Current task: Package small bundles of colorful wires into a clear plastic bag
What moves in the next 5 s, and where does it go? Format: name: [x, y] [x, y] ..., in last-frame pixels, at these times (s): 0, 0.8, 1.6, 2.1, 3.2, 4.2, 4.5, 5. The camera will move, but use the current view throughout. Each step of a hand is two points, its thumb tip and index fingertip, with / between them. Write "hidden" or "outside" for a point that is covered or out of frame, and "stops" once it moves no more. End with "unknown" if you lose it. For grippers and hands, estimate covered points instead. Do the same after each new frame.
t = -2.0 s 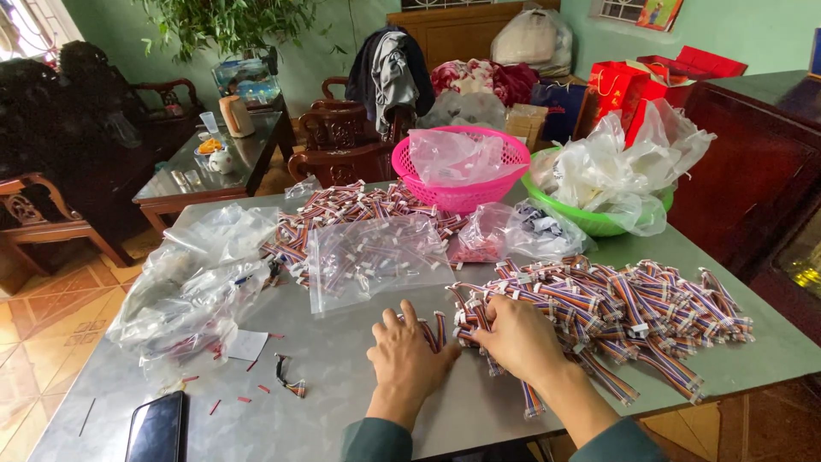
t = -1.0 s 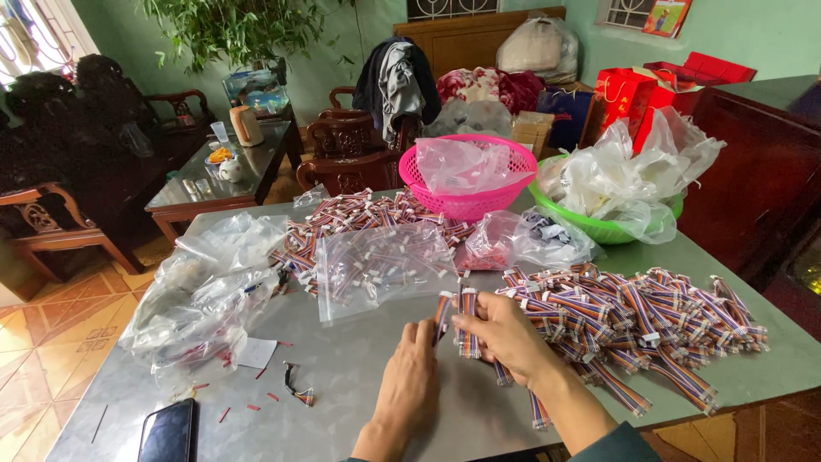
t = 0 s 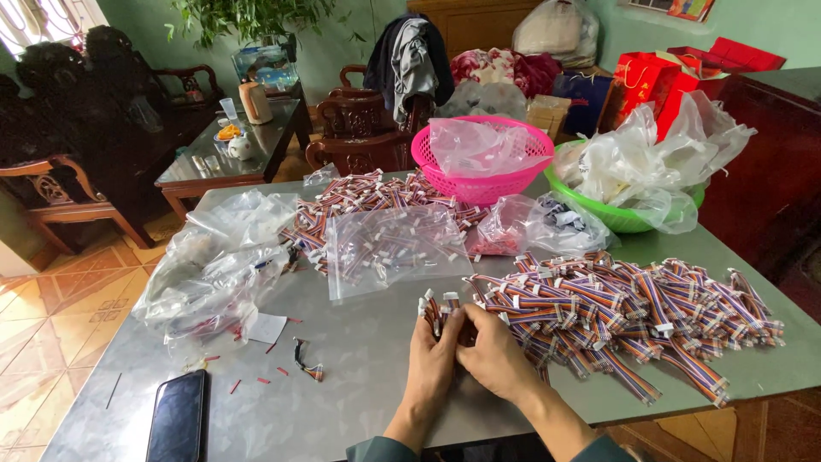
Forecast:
bundle of colorful ribbon wires: [439, 316] [412, 315] [411, 316] [443, 321] [433, 317] [425, 307] [426, 310] [449, 317]
left hand: [458, 310]/[459, 321] [437, 299]/[438, 316] [437, 309]/[444, 311] [463, 318]/[449, 308] [459, 317]/[453, 321] [434, 295]/[442, 316] [453, 300]/[448, 313] [462, 325]/[461, 318]
right hand: [452, 337]/[449, 334] [448, 350]/[444, 350] [526, 300]/[525, 283] [437, 314]/[437, 285] [526, 308]/[537, 290] [451, 332]/[439, 298] [445, 341]/[441, 322] [439, 315]/[444, 266]

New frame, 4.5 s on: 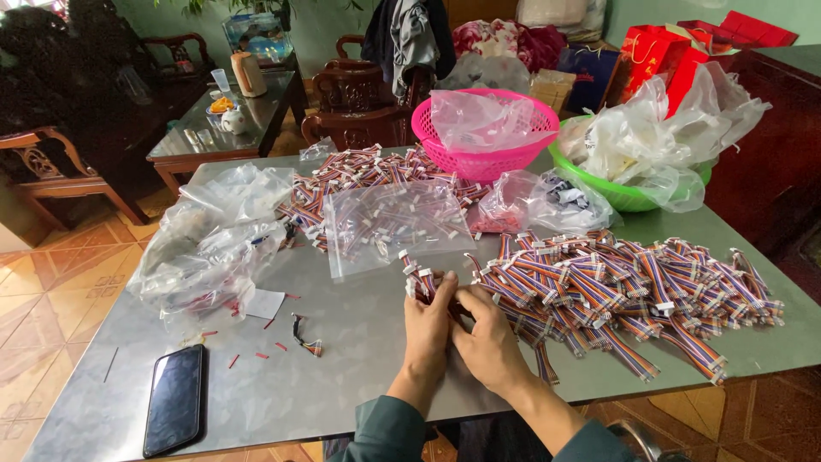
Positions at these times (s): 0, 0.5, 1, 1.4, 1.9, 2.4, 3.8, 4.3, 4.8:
bundle of colorful ribbon wires: [426, 285] [449, 292] [422, 289] [426, 289] [423, 288] [416, 292] [421, 286] [387, 287] [395, 285]
left hand: [453, 275]/[448, 288] [462, 300]/[461, 293] [456, 289]/[440, 279] [456, 286]/[441, 277] [451, 282]/[437, 274] [450, 275]/[443, 273] [456, 282]/[452, 282] [398, 258]/[397, 263] [422, 276]/[409, 257]
right hand: [444, 316]/[440, 297] [440, 289]/[446, 239] [501, 319]/[519, 275] [494, 316]/[508, 280] [506, 290]/[500, 281] [489, 254]/[484, 240] [443, 300]/[429, 283] [474, 291]/[453, 269] [444, 312]/[441, 290]

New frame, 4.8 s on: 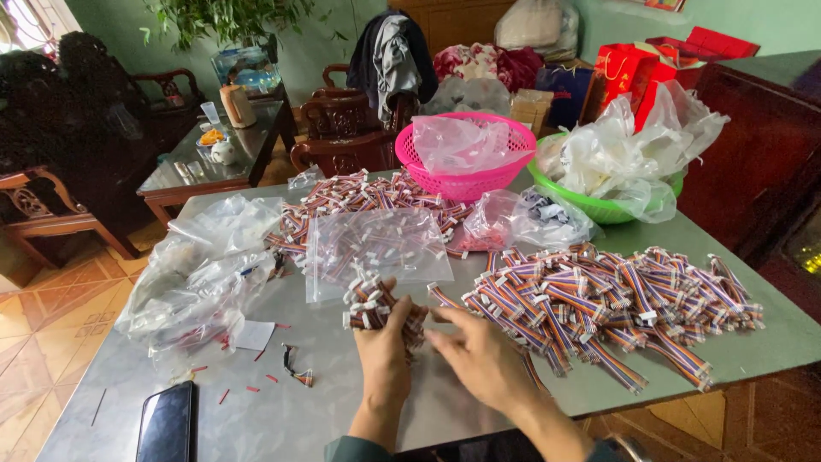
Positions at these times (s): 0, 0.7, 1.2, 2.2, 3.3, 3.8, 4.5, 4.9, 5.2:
bundle of colorful ribbon wires: [381, 311] [393, 320] [395, 320] [386, 317] [410, 330] [374, 320] [393, 321] [378, 329] [398, 335]
left hand: [406, 300]/[393, 282] [423, 318]/[416, 308] [424, 317]/[419, 308] [407, 299]/[405, 307] [427, 327]/[419, 311] [402, 305]/[390, 308] [423, 311]/[418, 309] [402, 332]/[381, 301] [423, 334]/[402, 339]
right hand: [429, 335]/[426, 313] [488, 314]/[528, 277] [501, 302]/[519, 281] [437, 310]/[435, 302] [403, 306]/[397, 241] [432, 315]/[444, 323] [430, 327]/[427, 332] [406, 331]/[408, 305] [435, 292]/[427, 273]

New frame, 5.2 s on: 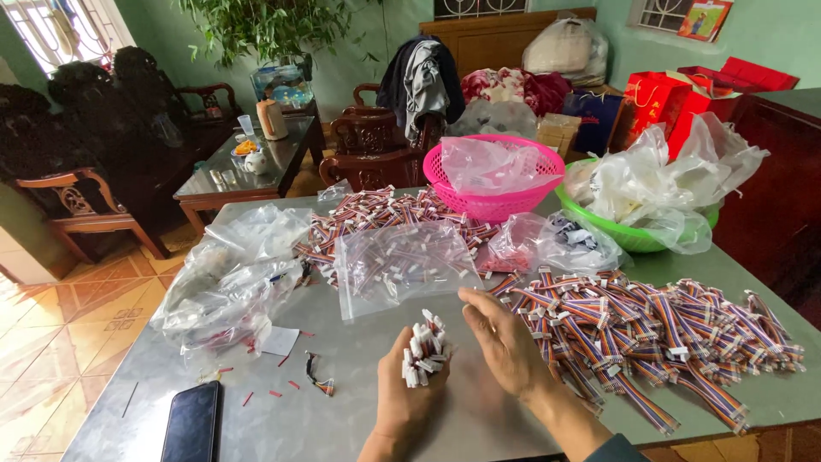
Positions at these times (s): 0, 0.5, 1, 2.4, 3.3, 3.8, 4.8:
bundle of colorful ribbon wires: [425, 350] [439, 352] [456, 357] [470, 367] [490, 378] [468, 404] [490, 388]
clear plastic zip bag: [405, 267] [405, 267] [405, 267] [406, 244] [384, 334] [375, 339] [414, 339]
left hand: [450, 352]/[428, 355] [448, 363]/[436, 353] [457, 367]/[409, 313] [350, 278]/[352, 275] [436, 409]/[413, 381] [402, 376]/[398, 389] [424, 386]/[425, 383]
right hand: [467, 310]/[457, 291] [413, 380]/[424, 319] [436, 345]/[431, 334] [451, 355]/[442, 340] [473, 357]/[466, 342] [439, 398]/[447, 412] [447, 375]/[461, 378]

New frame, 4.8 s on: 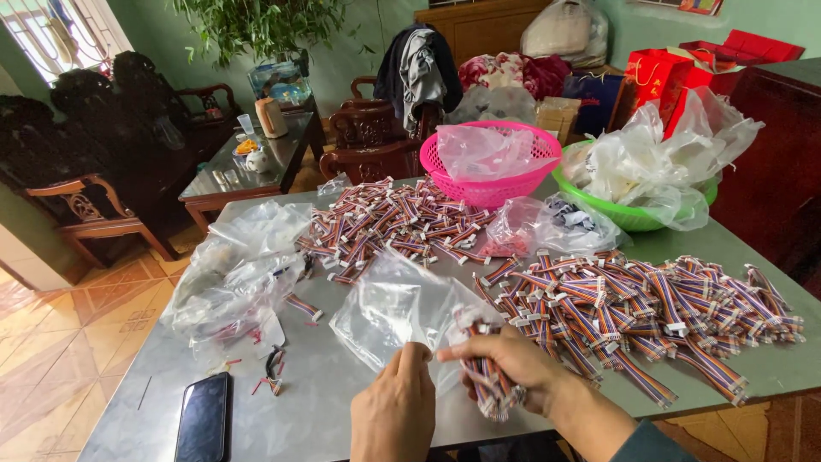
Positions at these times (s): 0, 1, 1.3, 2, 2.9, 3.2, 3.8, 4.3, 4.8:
bundle of colorful ribbon wires: [485, 366] [471, 339] [441, 339] [424, 350] [377, 341] [378, 335] [375, 340] [377, 331] [360, 311]
clear plastic zip bag: [408, 321] [423, 324] [454, 355] [487, 373] [424, 367] [425, 365] [424, 364] [426, 359] [393, 348]
left hand: [422, 367]/[423, 364] [454, 390]/[453, 373] [523, 411]/[514, 428] [434, 369]/[429, 351] [398, 364]/[387, 356] [393, 361]/[364, 347] [393, 352]/[369, 345] [392, 345]/[346, 318] [366, 358]/[374, 316]
right hand: [442, 355]/[457, 358] [451, 308]/[465, 303] [439, 324]/[426, 312] [419, 328]/[416, 340] [420, 353]/[407, 334] [417, 348]/[410, 333] [406, 343]/[412, 333] [410, 410]/[404, 404] [414, 386]/[419, 396]

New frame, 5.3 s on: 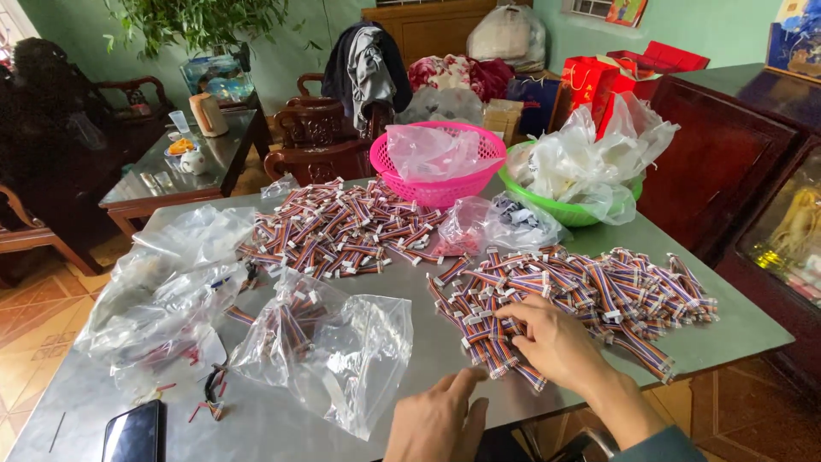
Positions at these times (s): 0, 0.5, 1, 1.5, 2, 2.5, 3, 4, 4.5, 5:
bundle of colorful ribbon wires: [477, 336] [477, 336] [477, 336] [473, 321] [472, 321] [455, 312] [452, 297] [469, 303] [426, 285] [472, 302]
left hand: [483, 406]/[483, 375] [457, 339]/[462, 333] [463, 342]/[446, 316] [509, 321]/[427, 286] [486, 322]/[423, 279] [450, 323]/[438, 305] [455, 302]/[447, 298] [495, 291]/[485, 286] [436, 263]/[429, 265] [465, 280]/[476, 280]
right hand: [520, 341]/[498, 316] [518, 323]/[522, 315] [510, 340]/[521, 334] [506, 358]/[516, 336] [508, 350]/[515, 337] [510, 349]/[511, 324] [511, 333]/[505, 316] [490, 318]/[488, 324] [520, 341]/[524, 345] [494, 298]/[500, 301]

